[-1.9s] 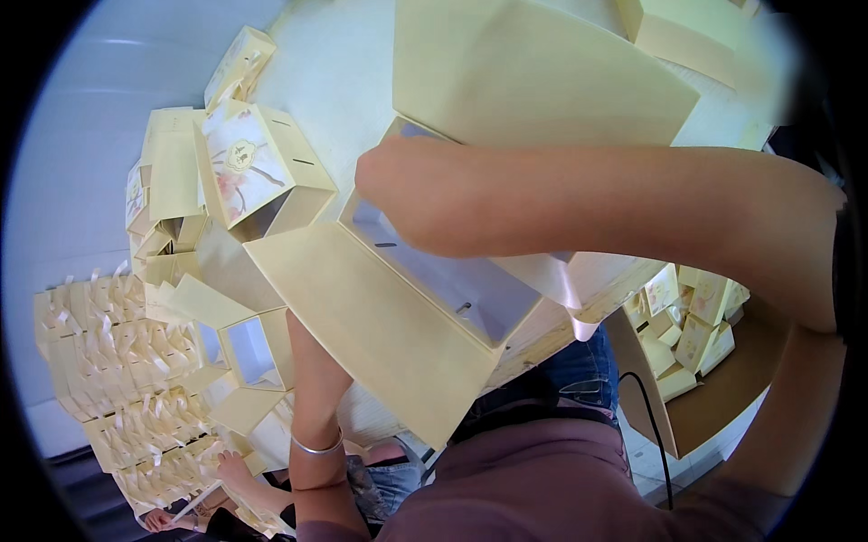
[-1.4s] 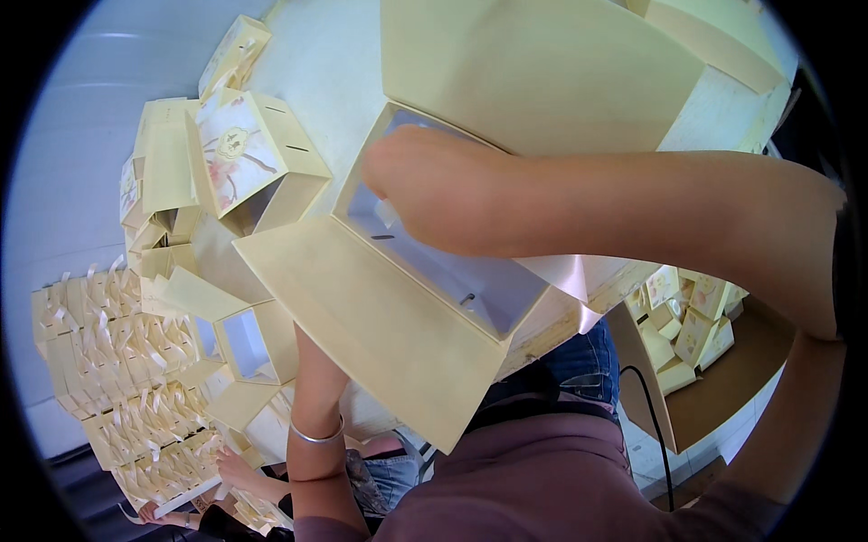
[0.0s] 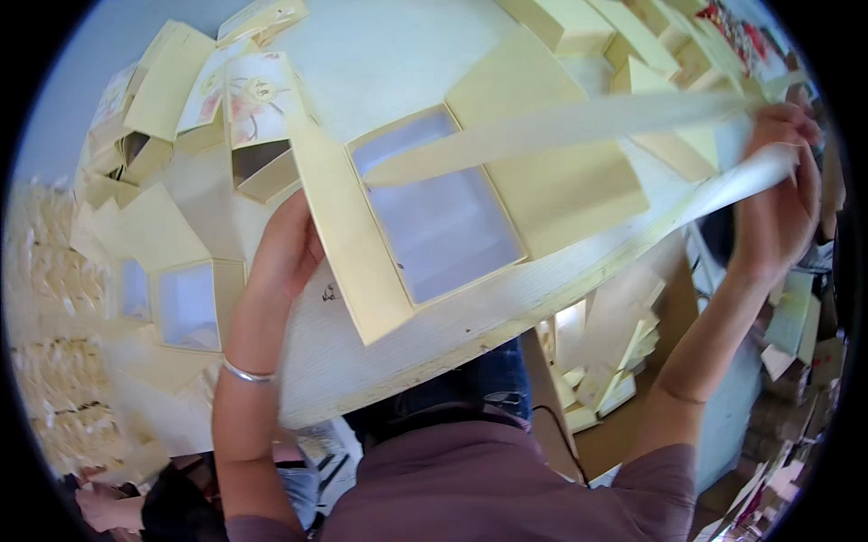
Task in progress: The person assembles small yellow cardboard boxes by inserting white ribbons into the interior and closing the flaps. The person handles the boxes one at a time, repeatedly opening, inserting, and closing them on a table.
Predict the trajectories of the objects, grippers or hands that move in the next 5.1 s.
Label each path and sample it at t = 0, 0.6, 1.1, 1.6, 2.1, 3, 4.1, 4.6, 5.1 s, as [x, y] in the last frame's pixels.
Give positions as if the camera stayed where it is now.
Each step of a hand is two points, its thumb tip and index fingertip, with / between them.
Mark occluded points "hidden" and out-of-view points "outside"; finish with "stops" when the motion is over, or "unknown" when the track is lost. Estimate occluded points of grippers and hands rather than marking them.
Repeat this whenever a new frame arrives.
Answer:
yellow cardboard gift box: [434, 203] [408, 225] [408, 225] [408, 225] [408, 225] [389, 213] [439, 251] [251, 320] [174, 322]
white satin ribbon: [570, 125] [448, 204] [422, 159] [432, 132] [427, 221] [377, 208] [236, 436] [221, 460] [184, 420]
left hand: [315, 199]/[339, 197] [260, 224]/[265, 233] [289, 185]/[291, 128] [280, 187]/[265, 172] [309, 246]/[298, 232] [353, 314]/[332, 272] [164, 464]/[169, 462] [191, 489]/[205, 492] [346, 467]/[334, 455]

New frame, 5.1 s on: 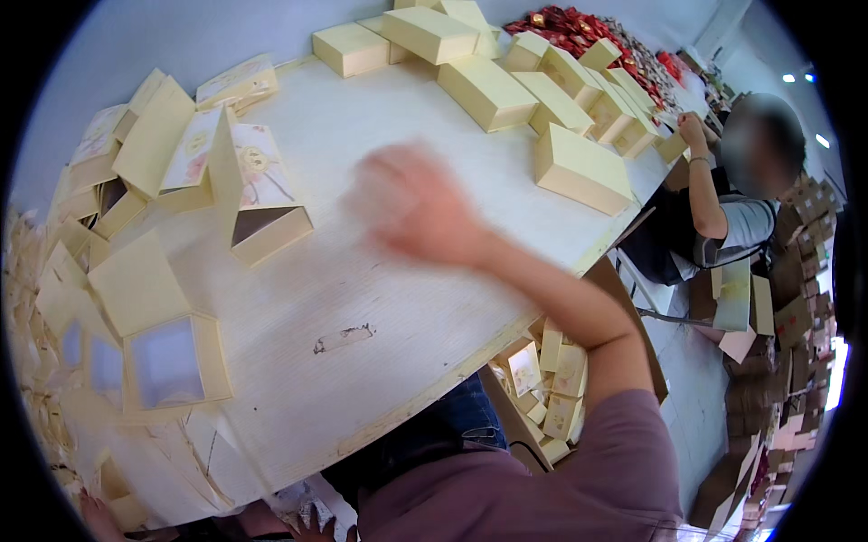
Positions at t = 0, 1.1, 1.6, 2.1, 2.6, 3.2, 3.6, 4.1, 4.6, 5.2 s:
yellow cardboard gift box: [580, 169] [429, 245] [417, 265] [426, 274] [433, 270] [457, 277] [457, 277] [457, 277] [457, 277] [422, 283]
white satin ribbon: hidden hidden hidden [432, 273] [432, 273] [452, 245] [530, 269] [566, 328] [467, 267] [486, 313]
left hand: [340, 520]/[325, 509] [446, 257]/[398, 194] [421, 234]/[395, 179] [337, 283]/[353, 278] [366, 283]/[365, 270] [425, 233]/[409, 163] [235, 266]/[279, 242] [481, 527]/[490, 492] [413, 282]/[410, 273] [343, 291]/[343, 278]
right hand: [385, 239]/[368, 197] [489, 240]/[472, 209] [437, 315]/[451, 244] [516, 277]/[508, 255] [550, 229]/[561, 208] [452, 193]/[431, 184] [713, 147]/[689, 109] [701, 163]/[659, 161] [461, 284]/[467, 303] [427, 242]/[416, 247]

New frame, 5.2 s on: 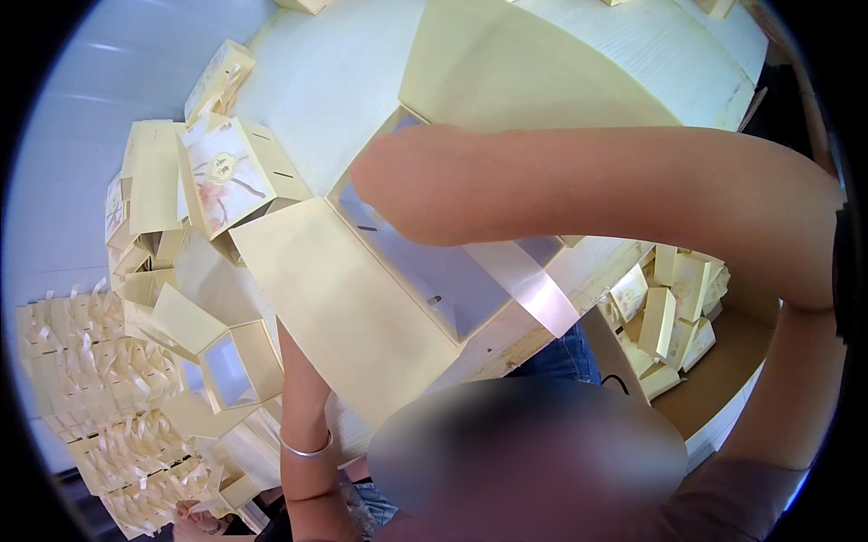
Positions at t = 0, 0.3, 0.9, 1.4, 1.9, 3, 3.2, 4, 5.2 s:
yellow cardboard gift box: [441, 244] [435, 245] [442, 242] [427, 245] [444, 203] [444, 203] [444, 203] [409, 225] [389, 330]
white satin ribbon: [522, 282] [513, 278] [516, 276] [467, 283] [495, 120] [446, 320] [485, 281] [391, 203] [283, 494]
left hand: [346, 281]/[347, 262] [347, 255]/[351, 236] [346, 243]/[351, 225] [327, 239]/[343, 224] [272, 270]/[281, 268] [244, 277]/[196, 254] [230, 332]/[207, 312] [378, 347]/[361, 321] [243, 517]/[249, 512]
right hand: [417, 200]/[411, 206] [410, 200]/[401, 204] [405, 196]/[403, 202] [409, 244]/[366, 196] unknown

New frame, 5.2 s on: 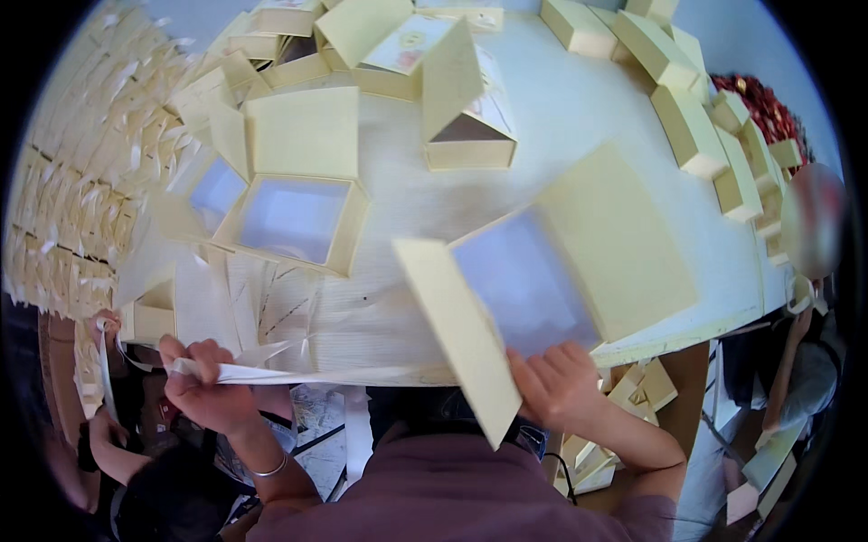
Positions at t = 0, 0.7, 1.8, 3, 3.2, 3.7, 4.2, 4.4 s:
yellow cardboard gift box: [522, 291] [320, 200] stops
white satin ribbon: [305, 375] [276, 299] stops
yellow cardboard gift box: [655, 50] [655, 50] [581, 247] [569, 266] [579, 264] [585, 269] stops
white satin ribbon: hidden hidden hidden [575, 291] [575, 291] [578, 294] [751, 321] [744, 415]
left hand: [174, 366]/[182, 366] [255, 433]/[256, 388] [459, 376]/[472, 316] [472, 244]/[488, 239] [495, 230]/[508, 236] [496, 170]/[454, 118] [698, 344]/[678, 355] [669, 440]/[655, 435]
right hand: [514, 387]/[513, 346] [472, 208]/[465, 180] [648, 298]/[643, 278] [667, 313]/[653, 302] [713, 305]/[715, 291] [572, 232]/[563, 221] [825, 170]/[801, 137] unknown

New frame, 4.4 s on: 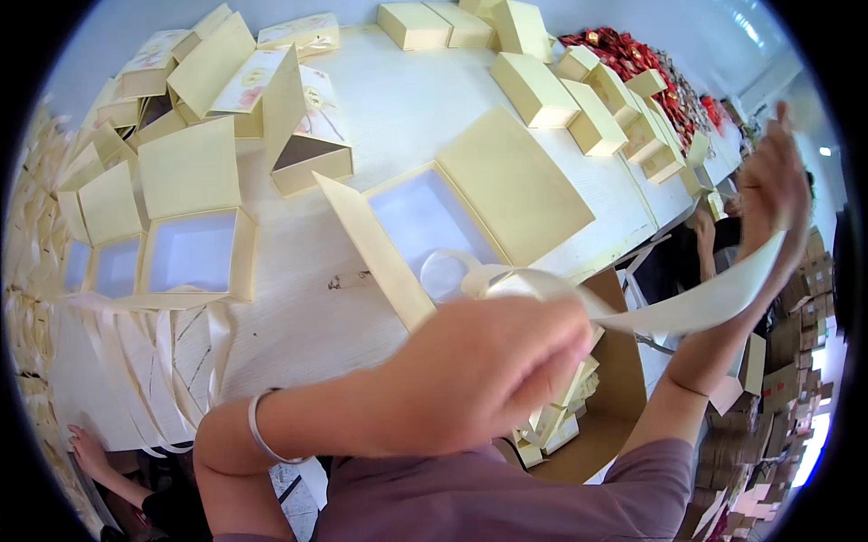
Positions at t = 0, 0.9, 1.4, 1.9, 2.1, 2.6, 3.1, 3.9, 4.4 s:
yellow cardboard gift box: [431, 233] [431, 233] [431, 233] [414, 268] [412, 266] [417, 262] [421, 236] [415, 232] [415, 232]
white satin ribbon: [651, 314] [573, 298] [506, 272] [481, 305] [472, 299] [466, 311] [443, 234] [516, 174] [401, 62]
left hand: [572, 366]/[555, 366] [492, 405]/[508, 375] [400, 201]/[414, 156] [318, 247]/[309, 229] [328, 232]/[320, 214] [335, 231]/[330, 215] [346, 226]/[346, 216] [209, 204]/[220, 207] [371, 149]/[360, 123]
right hand: [801, 152]/[775, 109] [575, 186]/[556, 187] [433, 201]/[440, 220] [429, 225]/[422, 230] [423, 224]/[414, 229] [407, 225]/[399, 234] [507, 237]/[460, 186] [692, 60]/[660, 27] [450, 63]/[447, 95]

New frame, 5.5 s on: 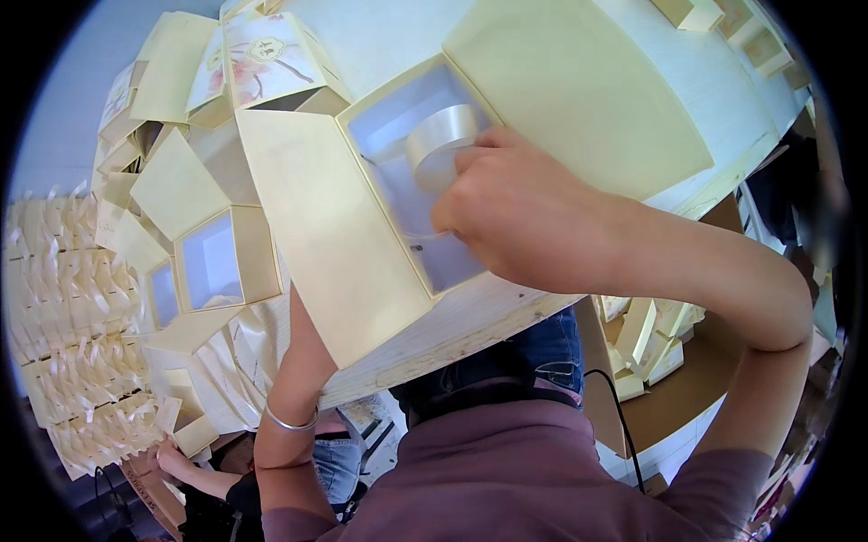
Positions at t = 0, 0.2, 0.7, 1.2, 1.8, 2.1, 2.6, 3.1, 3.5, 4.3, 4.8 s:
yellow cardboard gift box: [427, 176] [421, 175] [417, 174] [414, 160] [419, 257] [278, 258] [217, 269] stops
white satin ribbon: [441, 142] [440, 142] [430, 142] [423, 140] [284, 406] [260, 419] [209, 404] stops
yellow cardboard gift box: outside outside outside outside outside outside outside outside [533, 38] [464, 257] [408, 236]
left hand: [380, 274]/[367, 243] [388, 234]/[376, 210] [386, 230]/[374, 216] [324, 273]/[307, 272] [195, 461]/[203, 464] [222, 526]/[225, 521] [351, 479]/[346, 446] [400, 495]/[417, 463] [418, 479]/[432, 455] [447, 198]/[418, 127] [311, 220]/[343, 163]
right hand: [481, 226]/[481, 234] [478, 230]/[479, 242] [458, 231]/[447, 246] [443, 273]/[409, 235] [472, 353]/[428, 327] [327, 355]/[282, 332] outside outside [589, 5]/[574, 25] [468, 308]/[496, 251] [507, 300]/[538, 226]

